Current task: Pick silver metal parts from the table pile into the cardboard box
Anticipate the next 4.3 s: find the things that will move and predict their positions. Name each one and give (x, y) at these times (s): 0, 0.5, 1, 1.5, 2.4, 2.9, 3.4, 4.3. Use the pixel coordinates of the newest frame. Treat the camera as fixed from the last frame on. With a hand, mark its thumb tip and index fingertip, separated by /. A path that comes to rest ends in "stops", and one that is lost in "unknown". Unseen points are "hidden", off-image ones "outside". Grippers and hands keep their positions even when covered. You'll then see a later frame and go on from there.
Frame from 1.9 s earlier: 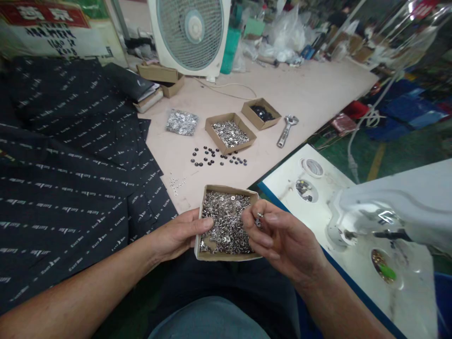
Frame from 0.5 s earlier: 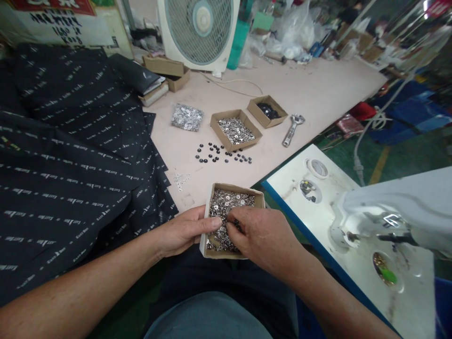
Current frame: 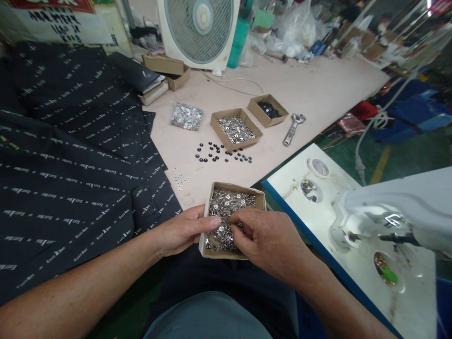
right hand: (236, 227)/(234, 230) (233, 225)/(235, 230) (246, 217)/(250, 224) (232, 225)/(232, 229) (264, 217)/(264, 217) (245, 227)/(245, 230) (239, 230)/(242, 237) (242, 234)/(245, 238)

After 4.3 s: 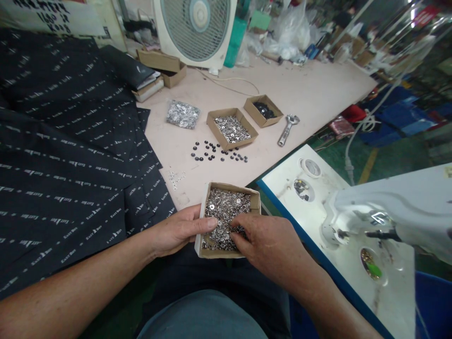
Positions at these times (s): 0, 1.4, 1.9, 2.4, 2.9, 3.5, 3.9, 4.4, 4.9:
right hand: (238, 232)/(240, 237) (262, 202)/(246, 209) (225, 215)/(221, 214) (224, 215)/(220, 214) (230, 214)/(225, 214) (229, 210)/(231, 220) (233, 207)/(230, 216) (246, 200)/(246, 211) (234, 211)/(239, 222)

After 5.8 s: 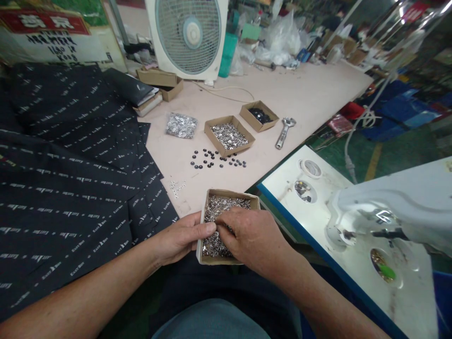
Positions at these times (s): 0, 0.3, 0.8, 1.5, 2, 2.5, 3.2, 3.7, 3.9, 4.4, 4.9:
right hand: (222, 225)/(225, 231) (219, 226)/(223, 232) (219, 228)/(223, 236) (264, 222)/(260, 225) (265, 204)/(261, 224) (232, 215)/(227, 206) (230, 209)/(228, 212) (232, 210)/(233, 217) (240, 208)/(243, 214) (251, 205)/(252, 200) (228, 208)/(225, 209)

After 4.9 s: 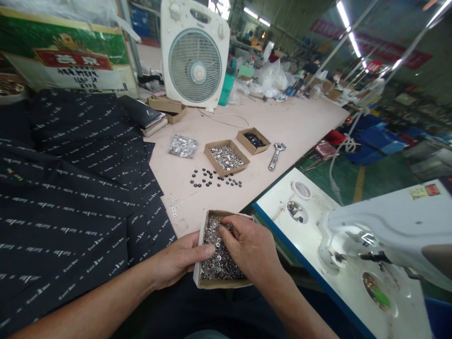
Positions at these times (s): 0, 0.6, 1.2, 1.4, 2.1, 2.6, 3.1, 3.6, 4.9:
cardboard box of silver metal parts: (225, 250) (225, 249) (225, 249) (225, 249) (225, 253) (230, 240) (228, 244) (225, 248) (221, 241)
handful of small silver metal parts: hidden hidden hidden hidden (251, 221) (261, 170) hidden hidden hidden
right hand: (224, 227)/(222, 228) (223, 226)/(223, 229) (225, 224)/(223, 231) (225, 226)/(224, 233) (253, 210)/(250, 211) (269, 151)/(262, 157) (244, 127)/(234, 139) (268, 233)/(249, 221) (234, 229)/(231, 231)

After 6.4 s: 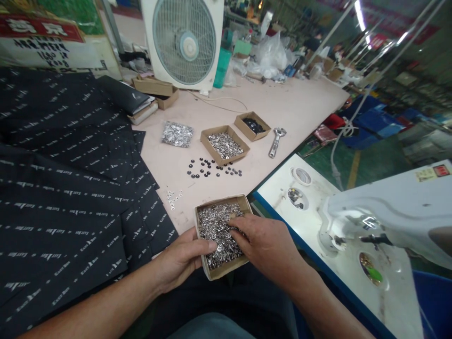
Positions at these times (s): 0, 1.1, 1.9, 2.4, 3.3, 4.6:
right hand: (236, 229)/(234, 233) (236, 231)/(237, 234) (242, 230)/(239, 230) (238, 228)/(239, 236) (231, 232)/(228, 228) (226, 234)/(226, 240)

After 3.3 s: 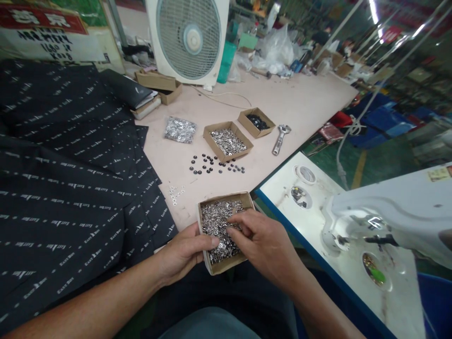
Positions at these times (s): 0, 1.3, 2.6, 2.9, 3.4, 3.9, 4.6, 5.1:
right hand: (233, 228)/(229, 225) (228, 231)/(228, 237) (218, 235)/(223, 237) (217, 233)/(223, 236) (218, 230)/(221, 233) (224, 227)/(227, 234) (249, 213)/(255, 221) (233, 217)/(234, 214)

